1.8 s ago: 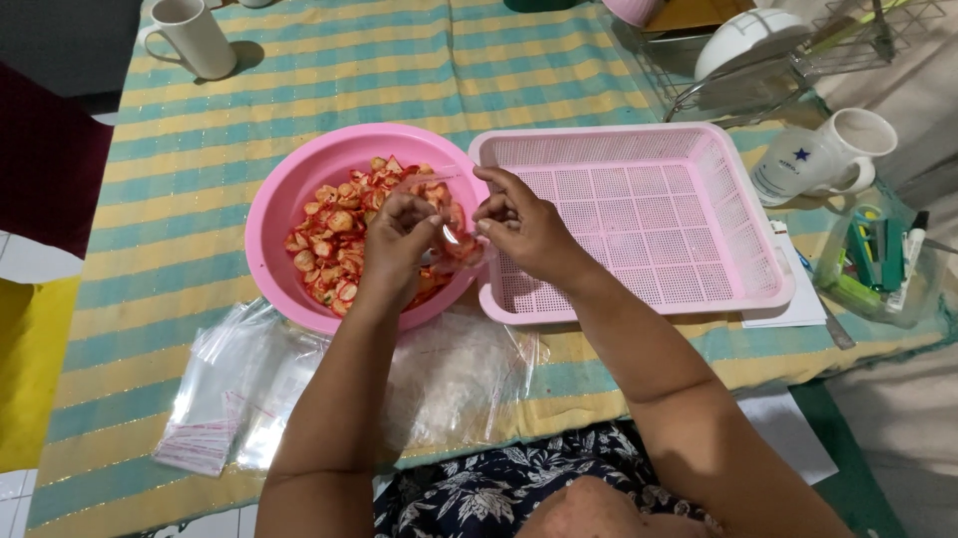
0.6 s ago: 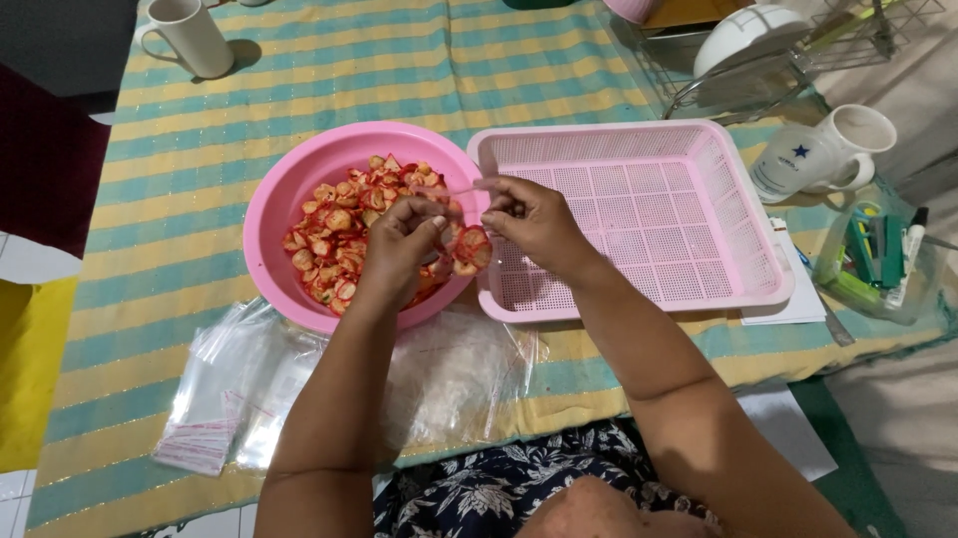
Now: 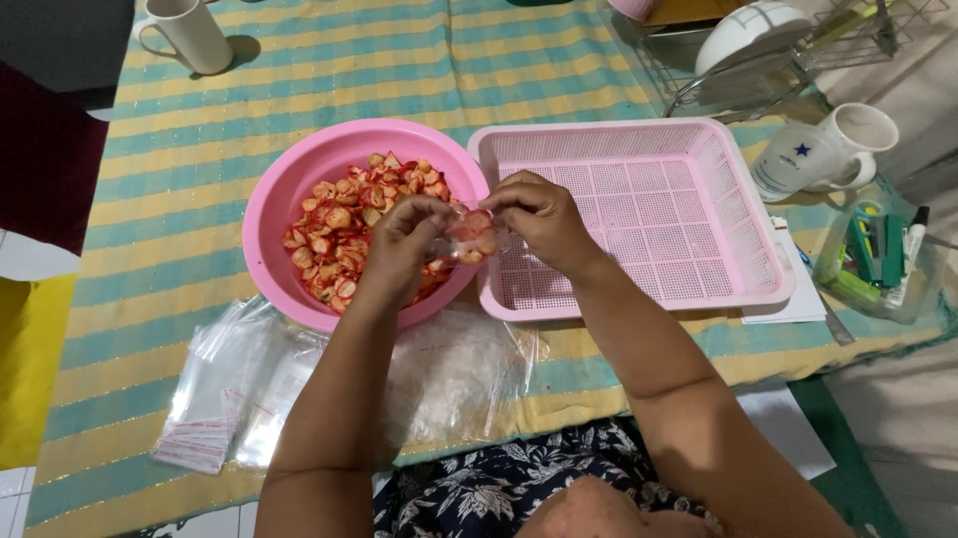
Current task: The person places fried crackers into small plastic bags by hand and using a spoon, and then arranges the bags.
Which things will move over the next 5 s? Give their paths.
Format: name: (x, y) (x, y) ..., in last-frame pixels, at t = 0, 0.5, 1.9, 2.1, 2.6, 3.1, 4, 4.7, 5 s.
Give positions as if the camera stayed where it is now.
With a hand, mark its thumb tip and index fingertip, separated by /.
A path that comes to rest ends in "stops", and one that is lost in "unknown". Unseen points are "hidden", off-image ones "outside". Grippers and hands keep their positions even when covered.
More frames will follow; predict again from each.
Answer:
small clear plastic bag of crackers: (470, 233) (467, 218) (459, 199) (514, 147) (528, 164) (510, 182) stops
small clear plastic bag: hidden hidden hidden hidden hidden hidden (474, 380) (471, 364) (480, 321)
left hand: (443, 216)/(448, 204) (436, 208)/(427, 201) (433, 201)/(422, 191) (420, 197)/(415, 188) (423, 199)/(415, 184) (422, 198)/(416, 182) (418, 204)/(418, 196) (425, 206)/(426, 200) (425, 205)/(430, 201)
right hand: (497, 211)/(484, 204) (516, 207)/(492, 209) (473, 216)/(460, 200) (518, 165)/(506, 144) (545, 152)/(551, 136) (518, 185)/(520, 158) (480, 402)/(450, 382) (482, 360)/(482, 352) (497, 310)/(496, 309)

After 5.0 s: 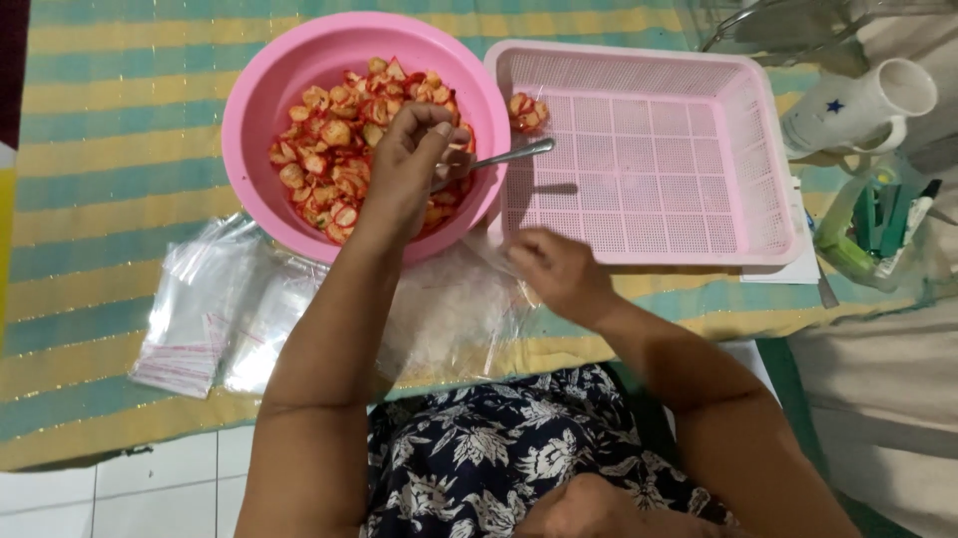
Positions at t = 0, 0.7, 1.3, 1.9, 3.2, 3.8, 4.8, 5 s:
small clear plastic bag: (491, 262) (465, 122) (454, 103) (426, 104) (429, 102) (436, 109) (436, 102) (435, 98)
left hand: (443, 125)/(448, 120) (465, 130)/(465, 130) (460, 126)/(458, 118) (442, 123)/(440, 128) (452, 122)/(445, 130) (431, 108)/(427, 134) (459, 129)/(443, 112) (466, 136)/(450, 113)
right hand: (511, 251)/(507, 250) (510, 106)/(503, 71) (504, 128)/(507, 70) (492, 149)/(490, 76) (496, 146)/(483, 109) (496, 138)/(489, 91) (517, 173)/(472, 110) (522, 188)/(469, 114)

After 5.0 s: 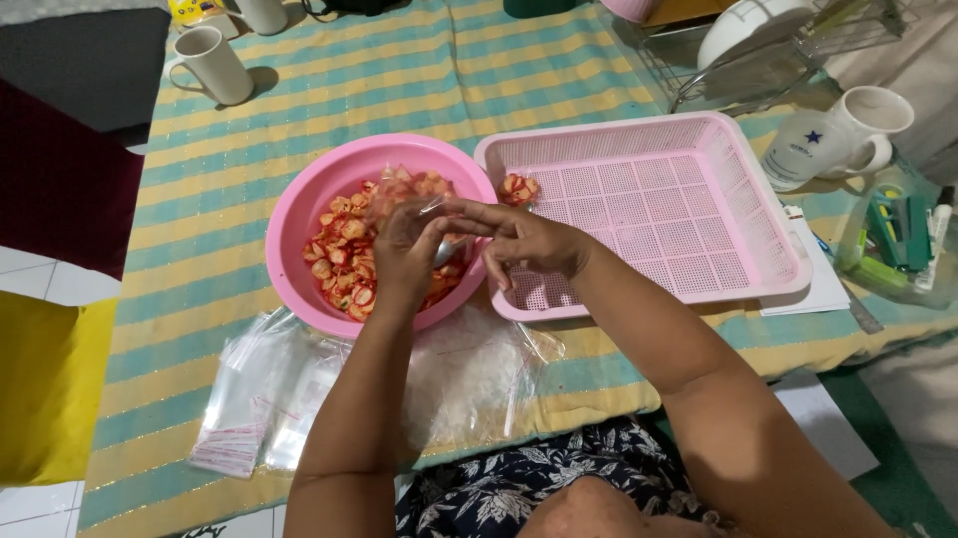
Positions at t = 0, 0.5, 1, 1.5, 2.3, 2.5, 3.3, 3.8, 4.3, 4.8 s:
small clear plastic bag: (415, 194) (418, 192) (426, 199) (464, 228) (465, 226) (469, 229) (455, 226) (431, 216) (390, 197) (389, 196)
metal spoon: (457, 245) (457, 245) (457, 245) (457, 245) (457, 245) (457, 245) (457, 245) (457, 245) (453, 236) (439, 211)
left hand: (447, 219)/(432, 203) (456, 229)/(452, 202) (395, 195)/(371, 170) (395, 226)/(382, 164) (407, 218)/(411, 169) (404, 216)/(410, 170) (438, 222)/(409, 176) (390, 205)/(381, 183) (337, 209)/(331, 200) (338, 211)/(328, 204)
right hand: (493, 253)/(444, 202) (485, 264)/(432, 199) (474, 246)/(460, 171) (455, 264)/(425, 232) (461, 258)/(434, 233) (463, 259)/(436, 226) (449, 266)/(425, 237) (459, 248)/(438, 233) (479, 220)/(495, 209) (494, 175)/(488, 173)

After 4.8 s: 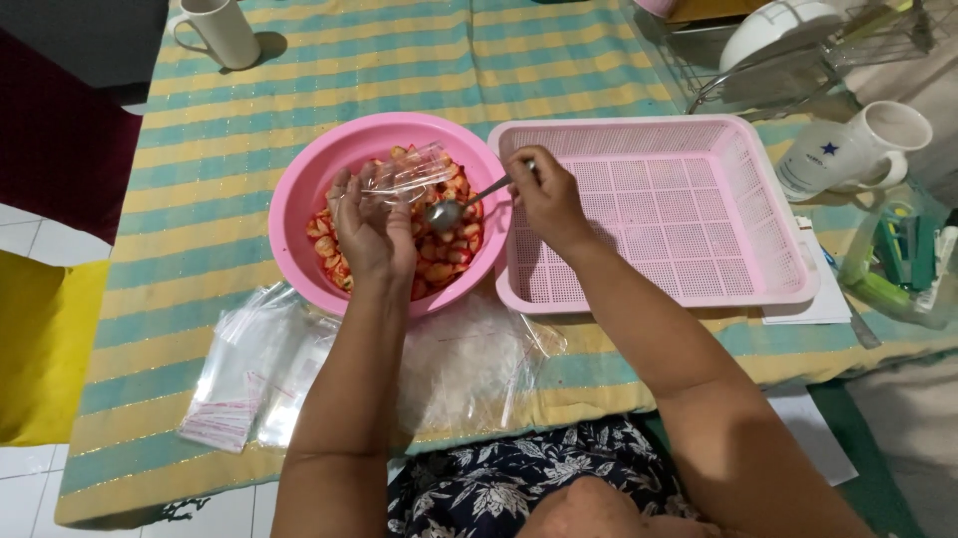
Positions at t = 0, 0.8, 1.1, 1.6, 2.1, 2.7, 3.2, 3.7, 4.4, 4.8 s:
metal spoon: (477, 197) (466, 181) (457, 186) (451, 186) (470, 181) (475, 195) (474, 206) (489, 204) (510, 170) (521, 166)
spoonful of red-edged fried crackers: hidden hidden hidden hidden hidden hidden hidden (448, 242) (465, 188) (475, 180)
left hand: (353, 190)/(342, 181) (354, 190)/(344, 181) (352, 188)/(342, 180) (355, 188)/(344, 178) (355, 189)/(344, 180) (354, 188)/(344, 178) (355, 189)/(343, 180) (355, 189)/(345, 180) (352, 183)/(338, 180) (374, 173)/(352, 176)
right hand: (516, 164)/(509, 162) (508, 164)/(497, 164) (509, 163)/(498, 164) (508, 167)/(496, 169) (516, 164)/(503, 166) (508, 169)/(496, 175) (508, 168)/(497, 178) (517, 158)/(506, 166) (571, 125)/(561, 127) (595, 121)/(586, 122)

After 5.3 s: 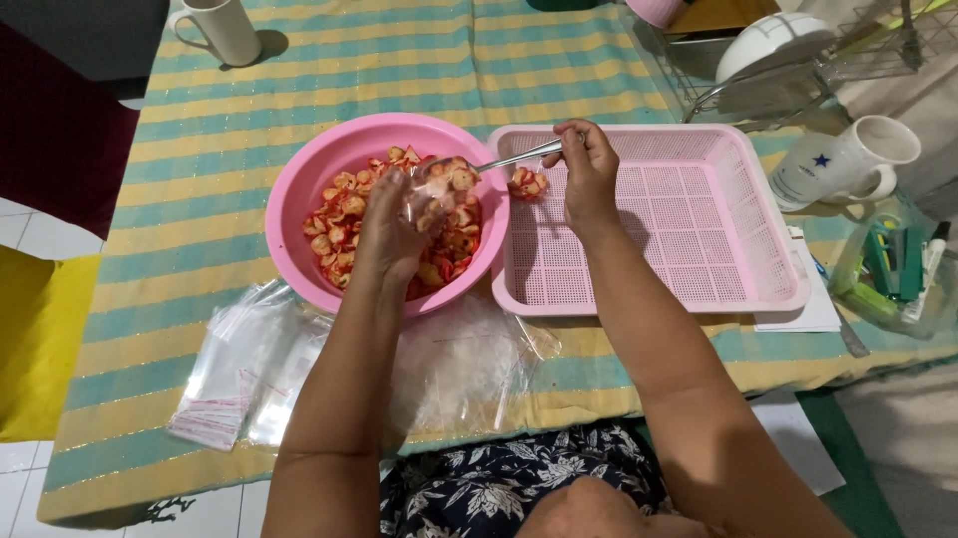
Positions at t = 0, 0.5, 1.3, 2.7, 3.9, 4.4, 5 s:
small clear plastic bag: (431, 191) (431, 177) (400, 159) stops
metal spoon: (509, 160) (482, 146) (490, 177) (495, 196) (491, 198) (487, 201) (481, 205)
spoonful of red-edged fried crackers: (457, 176) (426, 192) (391, 184) stops
left hand: (404, 172)/(396, 166) (397, 181)/(398, 171) (363, 183)/(361, 172) stops
right hand: (571, 129)/(562, 125) (566, 140)/(555, 133) (531, 156)/(523, 158) (533, 154)/(523, 161) (538, 150)/(526, 157) (539, 151)/(527, 159) (518, 165)/(506, 172)

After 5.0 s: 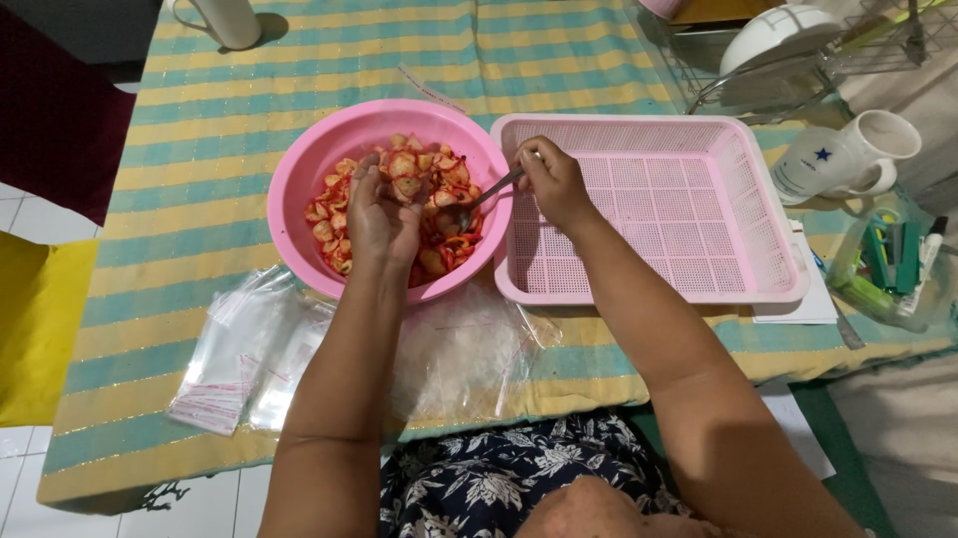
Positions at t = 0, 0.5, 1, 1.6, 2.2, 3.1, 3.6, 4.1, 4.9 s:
small clear plastic bag: (412, 149) (411, 150) (411, 150) (411, 153) (425, 160) (385, 147) (428, 162) (477, 200) (484, 219)
metal spoon: (486, 194) (476, 188) (482, 195) (505, 152) (517, 125) (495, 129) (482, 194) (479, 169) (479, 169)
spoonful of red-edged fried crackers: (403, 176) (402, 177) (402, 177) (401, 179) (416, 184) (387, 174) (421, 175) (464, 206) (471, 220)
small spoonful of red-edged fried crackers: hidden hidden (435, 216) (448, 156) (462, 113) (367, 141) (425, 164) (473, 199) (482, 220)
left hand: (371, 169)/(372, 158) (372, 171)/(372, 160) (371, 170)/(371, 158) (371, 174)/(369, 162) (394, 168)/(389, 156) (362, 163)/(376, 166) (400, 160)/(395, 163) (449, 189)/(430, 161) (461, 199)/(442, 163)
right hand: (525, 154)/(513, 161) (516, 161)/(506, 160) (521, 158)/(512, 161) (567, 127)/(557, 129) (583, 120)/(574, 123) (561, 130)/(557, 124) (512, 166)/(510, 153) (517, 173)/(515, 136) (489, 202)/(494, 194)

